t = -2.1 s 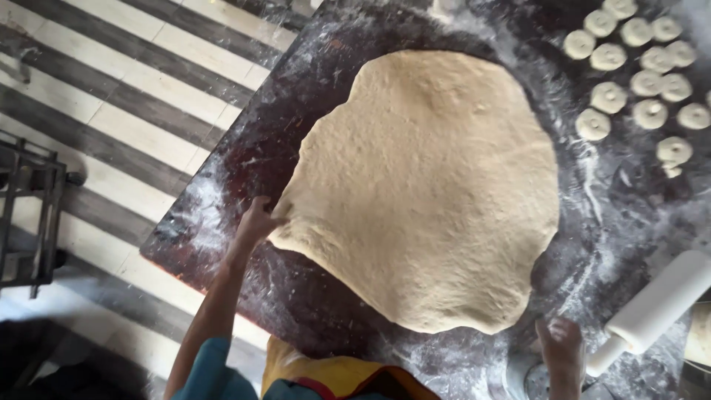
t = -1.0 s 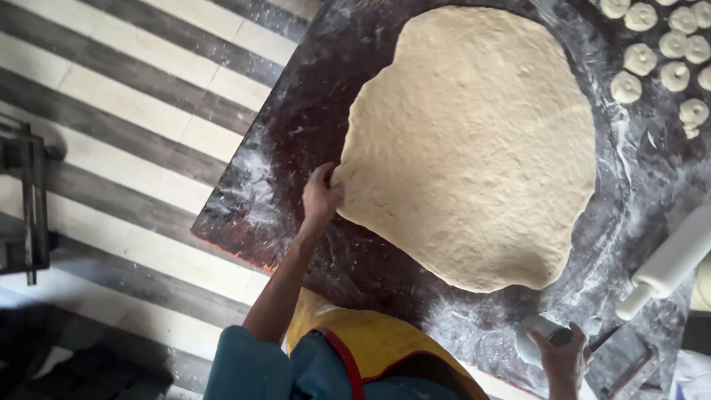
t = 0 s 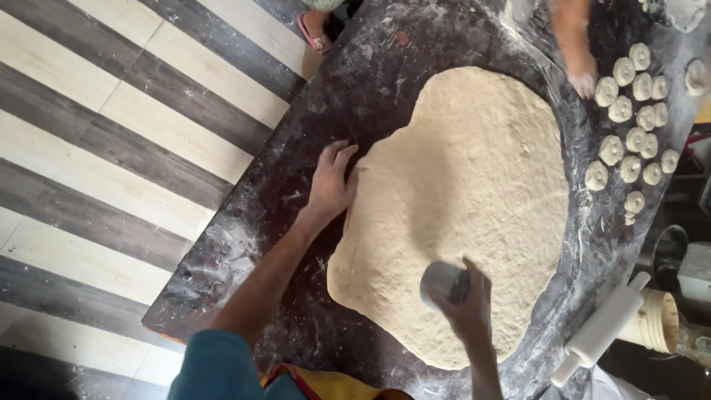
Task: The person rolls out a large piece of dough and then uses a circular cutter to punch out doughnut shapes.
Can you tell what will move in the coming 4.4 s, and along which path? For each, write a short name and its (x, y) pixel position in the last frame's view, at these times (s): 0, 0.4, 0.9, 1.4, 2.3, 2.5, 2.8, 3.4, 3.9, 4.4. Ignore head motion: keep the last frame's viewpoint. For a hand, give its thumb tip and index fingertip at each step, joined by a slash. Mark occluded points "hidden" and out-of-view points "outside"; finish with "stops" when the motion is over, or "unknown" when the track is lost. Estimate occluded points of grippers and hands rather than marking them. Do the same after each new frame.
round metal doughnut cutter: (444, 286) (405, 163) (395, 160) (401, 162) (405, 112) (401, 109) (464, 112) (447, 144) (447, 132) (434, 118)
dough ring with open hole: hidden hidden hidden hidden hidden hidden (394, 112) (394, 112) (376, 115) (369, 106)
left hand: (352, 169)/(351, 151) (354, 166)/(361, 141) (356, 162)/(365, 136) (365, 162)/(375, 135) (379, 168)/(381, 143) (381, 171)/(384, 147) (372, 169)/(372, 149) (367, 129)/(364, 116) (374, 138)/(372, 128) (374, 133)/(373, 120)
right hand: (429, 293)/(467, 256) (395, 187)/(414, 133) (388, 180)/(395, 129) (389, 170)/(389, 135) (393, 128)/(395, 95) (399, 102)/(411, 80) (482, 90)/(470, 83) (455, 135)/(456, 103) (451, 125)/(450, 93) (433, 112)/(433, 74)

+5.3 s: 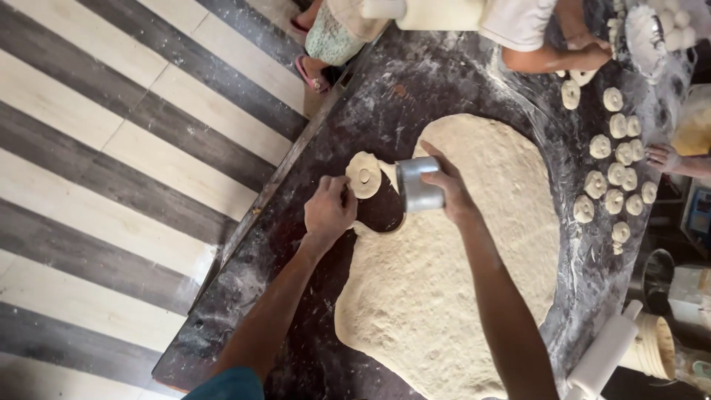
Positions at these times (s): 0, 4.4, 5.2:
round metal doughnut cutter: (420, 184) outside outside
dough ring with open hole: (363, 176) (408, 196) (408, 196)
right hand: (427, 181)/(424, 143) outside outside

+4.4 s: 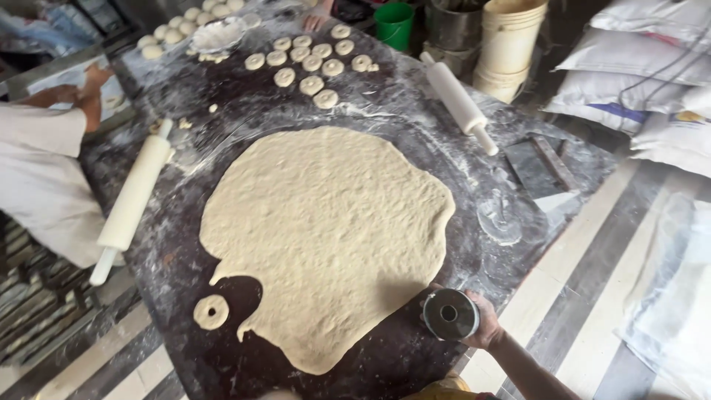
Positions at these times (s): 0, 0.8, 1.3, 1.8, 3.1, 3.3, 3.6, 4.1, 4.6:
round metal doughnut cutter: (450, 316) (426, 272) (423, 271) (411, 267) (299, 271) (295, 273) (292, 270) (272, 258) (290, 258)
right hand: (469, 288)/(431, 288) (438, 272)/(431, 247) (429, 274)/(429, 233) (429, 254)/(411, 240) (312, 284)/(284, 256) (307, 285)/(278, 259) (304, 281)/(275, 257) (289, 273)/(260, 263) (305, 271)/(274, 259)

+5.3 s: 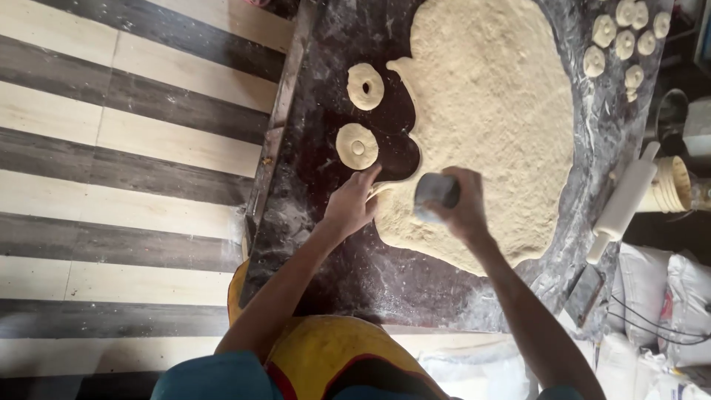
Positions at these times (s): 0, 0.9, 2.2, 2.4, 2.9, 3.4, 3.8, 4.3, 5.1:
round metal doughnut cutter: (437, 198) (412, 140) (454, 226) (441, 209) (429, 174) (422, 183) (457, 211) (465, 239) (484, 250)
thick dough ring with wide hole: hidden hidden hidden hidden hidden hidden (374, 200) (374, 200) (394, 201)
twisted strip of scrap dough: (378, 189) (373, 140) (393, 225) (399, 212) (408, 191) (367, 229) (374, 259) (385, 241) (420, 246)
left hand: (377, 196)/(371, 173) (379, 186)/(380, 178) (389, 229)/(390, 221) (396, 230)/(393, 214) (406, 225)/(406, 208) (366, 272)/(368, 261) (360, 281)/(362, 275) (373, 278)/(362, 267) (384, 202)/(377, 188)
right hand: (425, 204)/(445, 170) (406, 185)/(406, 157) (440, 244)/(452, 211) (428, 237)/(436, 206) (421, 219)/(417, 199) (411, 207)/(421, 183) (450, 205)/(453, 192) (452, 234)/(452, 215) (405, 200)/(409, 198)

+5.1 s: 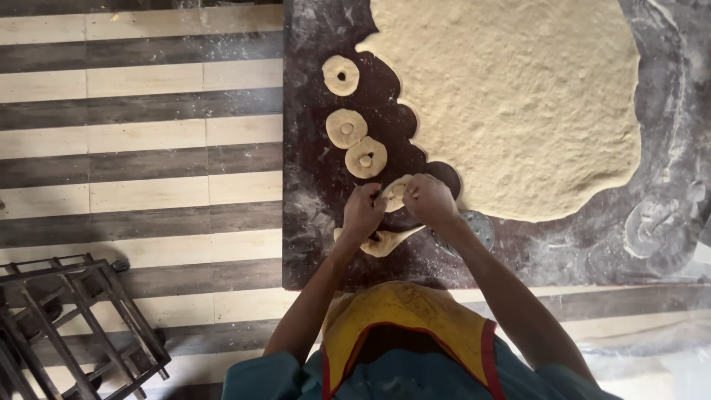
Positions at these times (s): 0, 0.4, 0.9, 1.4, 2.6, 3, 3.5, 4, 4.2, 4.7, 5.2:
round metal doughnut cutter: (471, 231) (471, 231) (471, 231) (471, 231) (510, 265) (481, 245) (476, 222) (465, 202) (458, 195) (449, 207) (554, 221)
thick dough ring with wide hole: (396, 194) (395, 197) (389, 186) (370, 194) (297, 192) stops
small dough ring with centre plug: hidden hidden hidden hidden hidden hidden hidden hidden hidden (438, 215) (428, 237)
twisted strip of scrap dough: (375, 243) (375, 243) (375, 243) (375, 243) (359, 271) (367, 275) (372, 260) (366, 253) (362, 243) (386, 238) (390, 249)
left hand: (384, 198)/(376, 184) (385, 198)/(376, 187) (386, 197)/(377, 192) (368, 184)/(376, 177) (404, 243)/(401, 228) (452, 254)/(447, 241) (457, 244)/(452, 233) (453, 247)/(451, 235) (450, 258)/(450, 252) (462, 258)/(457, 251) (479, 265)/(474, 251)
right hand: (404, 191)/(410, 187) (405, 202)/(410, 200) (392, 190)/(403, 190) (386, 176)/(384, 166) (523, 265)/(512, 230) (485, 257)/(491, 213) (489, 246)/(472, 209) (471, 221)/(457, 207) (466, 220)/(452, 205) (455, 209)/(460, 183) (556, 216)/(561, 192)

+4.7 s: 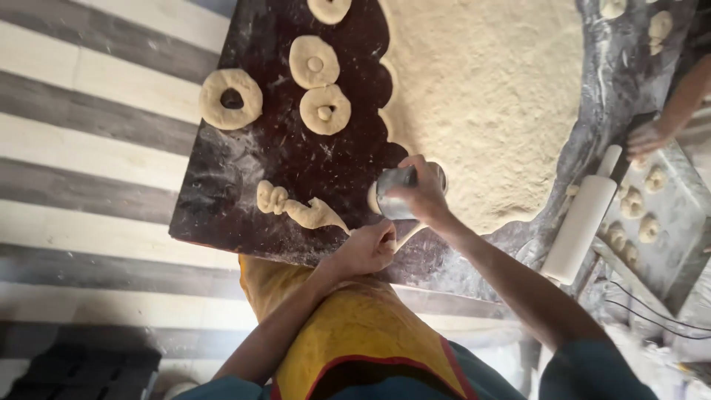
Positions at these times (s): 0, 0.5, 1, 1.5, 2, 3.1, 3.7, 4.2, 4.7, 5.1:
round metal doughnut cutter: (398, 193) (492, 231) (437, 254) (461, 274) (472, 257) (466, 210) (528, 261) (489, 239) (481, 227) (466, 233)
small dough ring with centre plug: (375, 198) (358, 222) stops
twisted strip of scrap dough: (308, 213) (303, 224) (305, 225) (302, 222) (296, 247) stops
left hand: (391, 253)/(387, 243) (397, 260)/(395, 243) (401, 257)/(398, 249) (395, 261)/(392, 256) (420, 252)/(417, 242) (443, 297)/(439, 285) (442, 301)/(440, 298) (453, 262)/(447, 246) (452, 278)/(449, 266) (437, 306)/(434, 291)
right hand: (393, 195)/(407, 166) (489, 226)/(497, 202) (427, 263)/(433, 228) (448, 282)/(454, 251) (458, 268)/(473, 238) (451, 246)/(447, 227) (540, 253)/(526, 226) (471, 251)/(486, 224) (464, 237)/(477, 212) (453, 232)/(463, 208)

